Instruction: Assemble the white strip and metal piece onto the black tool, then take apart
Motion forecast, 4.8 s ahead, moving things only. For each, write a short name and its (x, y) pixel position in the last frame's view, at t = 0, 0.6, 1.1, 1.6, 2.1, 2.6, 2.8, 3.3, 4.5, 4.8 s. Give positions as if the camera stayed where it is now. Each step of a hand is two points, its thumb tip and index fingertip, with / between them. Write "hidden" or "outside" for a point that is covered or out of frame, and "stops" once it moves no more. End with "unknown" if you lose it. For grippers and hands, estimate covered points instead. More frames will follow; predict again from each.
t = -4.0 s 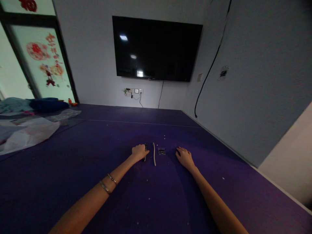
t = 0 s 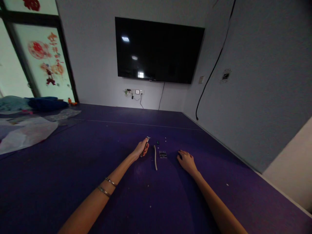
black and silver razor-like tool: (146, 146) (147, 144) (149, 145) (149, 143) (150, 143) (150, 144) (151, 144) stops
long white strip: (156, 157) (155, 157) (155, 151) (166, 135) (163, 139) (161, 141) (163, 138) stops
left hand: (147, 138)/(148, 147) (149, 139)/(152, 143) (153, 143)/(153, 143) (154, 146)/(151, 145) (156, 147)/(152, 145) (157, 148)/(154, 146) stops
right hand: (178, 156)/(178, 152) (156, 156)/(160, 160) (158, 153)/(160, 157) (175, 139)/(172, 138) (172, 140)/(169, 139) (171, 142)/(169, 140) (173, 140)/(170, 139) stops

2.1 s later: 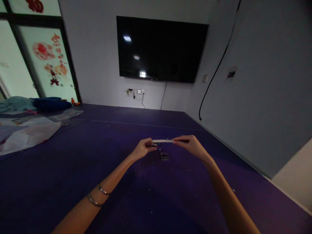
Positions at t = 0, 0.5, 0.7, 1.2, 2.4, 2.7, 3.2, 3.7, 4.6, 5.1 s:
long white strip: (164, 141) (163, 143) (165, 140) (164, 142) (166, 142) (166, 142) (168, 143) (171, 143) (172, 146) (170, 143)
right hand: (174, 143)/(171, 141) (174, 144)/(171, 142) (175, 142)/(172, 141) (175, 143)/(172, 142) (177, 144)/(174, 142) (177, 144)/(174, 142) (177, 145)/(175, 143) (179, 146)/(176, 144) (179, 148)/(177, 145) (179, 145)/(176, 143)

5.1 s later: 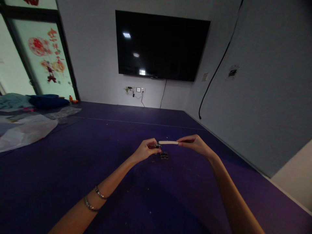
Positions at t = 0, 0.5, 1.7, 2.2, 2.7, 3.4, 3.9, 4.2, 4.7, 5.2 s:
black and silver razor-like tool: (156, 146) (156, 147) (154, 142) (152, 140) (153, 141) (153, 140) (153, 142) (153, 141) (153, 141) (154, 143)
long white strip: (170, 142) (166, 143) (179, 122) (166, 145) (168, 149) (168, 152) (165, 151) (166, 151) (165, 150) (164, 155)
left hand: (162, 152)/(157, 149) (162, 152)/(157, 150) (156, 139)/(159, 142) (154, 142)/(155, 141) (155, 142)/(156, 142) (155, 142)/(156, 142) (155, 142)/(156, 142) (155, 142)/(155, 142) (156, 143)/(156, 143) (157, 145)/(157, 144)
right hand: (179, 144)/(176, 142) (178, 144)/(174, 142) (182, 131)/(180, 126) (170, 154)/(166, 149) (169, 157)/(166, 153) (168, 159)/(166, 155) (165, 159)/(163, 155) (167, 159)/(164, 155) (166, 158)/(164, 156) (164, 161)/(162, 160)

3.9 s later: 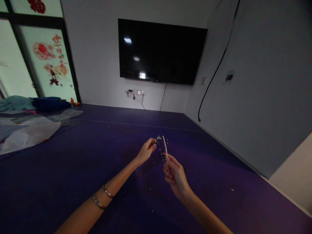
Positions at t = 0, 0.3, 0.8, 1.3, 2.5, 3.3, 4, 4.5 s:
long white strip: (166, 152) (168, 152) (166, 151) (166, 156) (163, 158) (164, 157) (161, 157) (166, 153)
right hand: (167, 159)/(164, 156) (168, 159)/(166, 156) (167, 159)/(165, 156) (165, 161)/(163, 161) (163, 163)/(161, 164) (163, 162)/(160, 162) (161, 163)/(158, 163) (163, 161)/(161, 161)

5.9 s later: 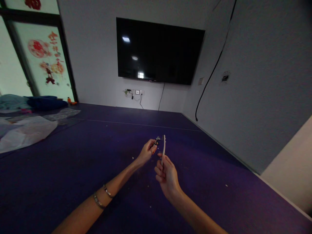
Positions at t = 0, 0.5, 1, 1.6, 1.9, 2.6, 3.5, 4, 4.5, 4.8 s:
black and silver razor-like tool: (155, 143) (154, 144) (154, 143) (153, 144) (154, 146) (156, 151) (157, 152) (155, 147) stops
long white strip: (164, 151) (160, 153) (174, 133) (172, 138) (165, 143) (166, 145) (164, 144) (168, 141) (163, 143) (162, 143)
left hand: (157, 146)/(157, 145) (157, 147)/(157, 145) (157, 145)/(155, 145) (155, 145)/(156, 145) (156, 146)/(158, 147) (159, 148)/(161, 152) (158, 149)/(161, 151) (158, 145)/(158, 147) stops
right hand: (161, 158)/(159, 158) (159, 161)/(156, 161) (174, 138)/(169, 140) (176, 139)/(176, 147) (169, 143)/(171, 151) (169, 145)/(171, 153) (168, 145)/(170, 153) (173, 143)/(171, 148) (169, 144)/(168, 147) (168, 143)/(167, 145)

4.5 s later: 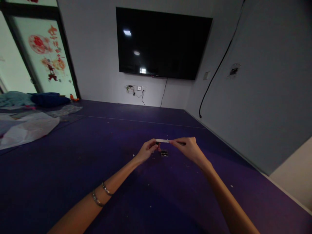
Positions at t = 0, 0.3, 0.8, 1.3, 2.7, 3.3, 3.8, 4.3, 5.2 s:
long white strip: (164, 141) (164, 140) (167, 136) (160, 142) (156, 146) (157, 143) (160, 146) (155, 148) (161, 139)
left hand: (160, 145)/(161, 145) (159, 144)/(161, 144) (159, 143)/(160, 143) (157, 142)/(157, 142) (156, 143)/(157, 144) (156, 143)/(156, 144) (156, 144)/(155, 145) (155, 144)/(155, 144) (155, 139)/(155, 141)
right hand: (171, 142)/(170, 144) (171, 141)/(169, 143) (174, 142)/(172, 147) (160, 144)/(160, 147) (156, 150)/(157, 154) (155, 150)/(157, 154) (159, 149)/(160, 152) (154, 154)/(154, 157) (159, 147)/(157, 151)

